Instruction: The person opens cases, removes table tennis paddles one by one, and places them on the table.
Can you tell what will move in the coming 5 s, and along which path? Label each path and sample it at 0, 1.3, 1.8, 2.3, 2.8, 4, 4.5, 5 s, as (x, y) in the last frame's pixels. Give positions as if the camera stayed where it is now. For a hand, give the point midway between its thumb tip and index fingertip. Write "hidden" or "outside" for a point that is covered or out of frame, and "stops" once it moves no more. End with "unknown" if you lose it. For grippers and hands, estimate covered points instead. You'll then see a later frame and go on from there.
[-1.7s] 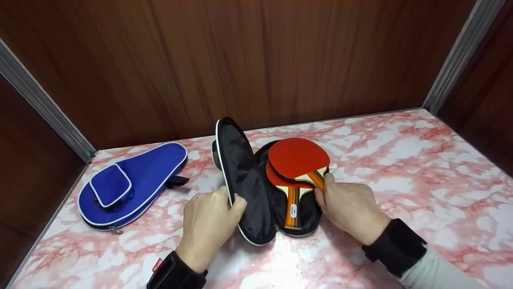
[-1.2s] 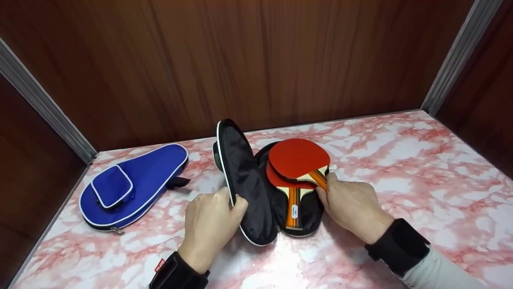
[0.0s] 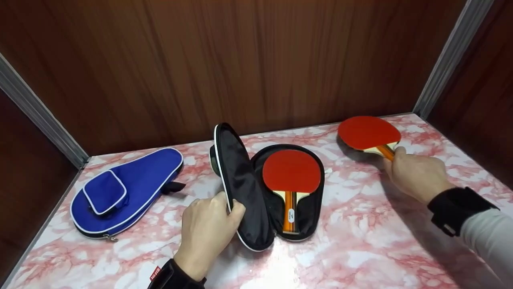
red table tennis paddle: (371, 136) (392, 138) (391, 139) stops
red table tennis paddle: (291, 177) (291, 177) (291, 177) (291, 177) (291, 177) (291, 177) (285, 182) (279, 178)
right hand: (399, 159) (421, 164) (420, 167) (419, 166) (415, 165) (295, 207) (298, 216) (306, 207)

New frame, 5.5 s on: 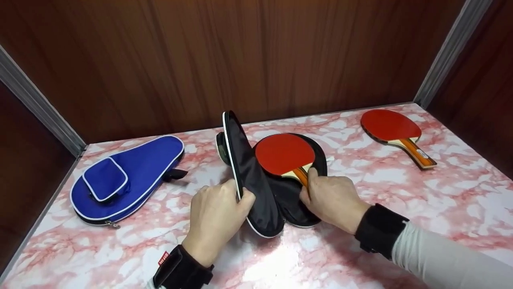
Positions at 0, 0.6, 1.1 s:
red table tennis paddle: (287, 158) (294, 156) (324, 125)
right hand: (312, 182) (326, 175) (356, 149)

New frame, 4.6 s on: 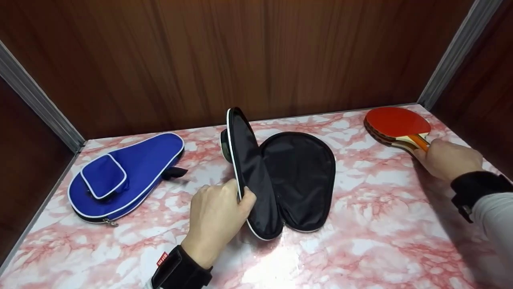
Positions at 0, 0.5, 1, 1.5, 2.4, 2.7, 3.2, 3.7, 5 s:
green paddle case with black lining: (274, 179) (275, 179) (275, 179) (279, 177) (298, 165) (297, 171) (297, 174) (296, 175) (221, 152)
left hand: (244, 194) (245, 194) (245, 193) (259, 182) (322, 178) (323, 188) (323, 194) (322, 206) (248, 168)
right hand: (432, 153) (430, 153) (419, 142) (362, 143) (349, 144) (352, 144) (348, 147) (340, 151) (342, 152)

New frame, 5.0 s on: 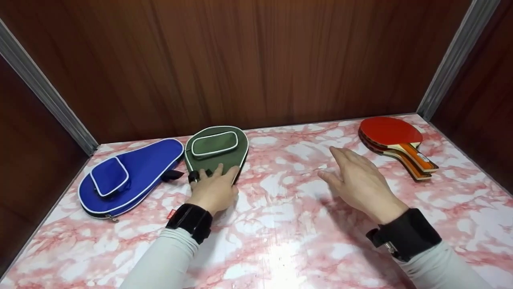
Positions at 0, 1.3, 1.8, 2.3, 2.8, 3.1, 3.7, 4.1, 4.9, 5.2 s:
blue paddle case: (130, 177) (130, 177) (126, 176) (123, 181) (121, 216) (138, 228) (208, 257) (262, 267) (294, 234) (284, 213)
left hand: (241, 173) (164, 150) (126, 164) (116, 173) (110, 198) (129, 210) (199, 236) (250, 239) (306, 207) (304, 192)
right hand: (328, 159) (325, 161) (323, 162) (321, 164) (316, 166) (316, 167) (317, 167) (320, 166) stops

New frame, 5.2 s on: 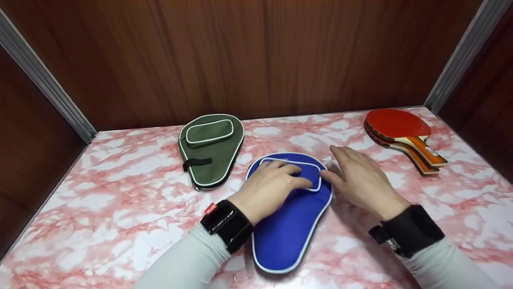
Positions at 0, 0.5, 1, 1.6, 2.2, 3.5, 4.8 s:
green paddle case with black lining: (210, 149) (210, 144) (184, 148) (180, 152) stops
blue paddle case: (287, 206) (286, 203) (286, 203) (284, 203) (274, 184) (273, 180) (273, 185)
left hand: (308, 184) (248, 150) (216, 158) (313, 204) (282, 200) (262, 193) (281, 199)
right hand: (329, 157) (329, 156) (323, 160) (319, 163) (314, 165) (310, 154) (318, 176)

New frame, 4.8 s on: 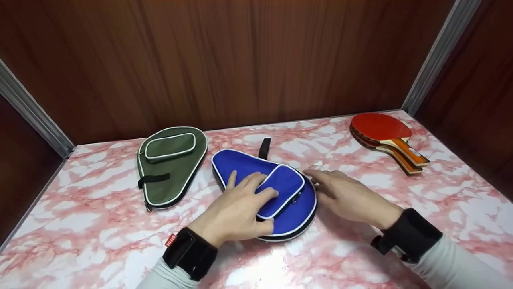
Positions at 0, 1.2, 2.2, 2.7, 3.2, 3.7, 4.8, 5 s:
left hand: (278, 206) (280, 204) (283, 200) (282, 200) (282, 199) (286, 219) (281, 213) (281, 213)
right hand: (313, 181) (320, 191) (323, 199) (322, 209) (320, 213) (327, 208) (331, 196) (331, 199)

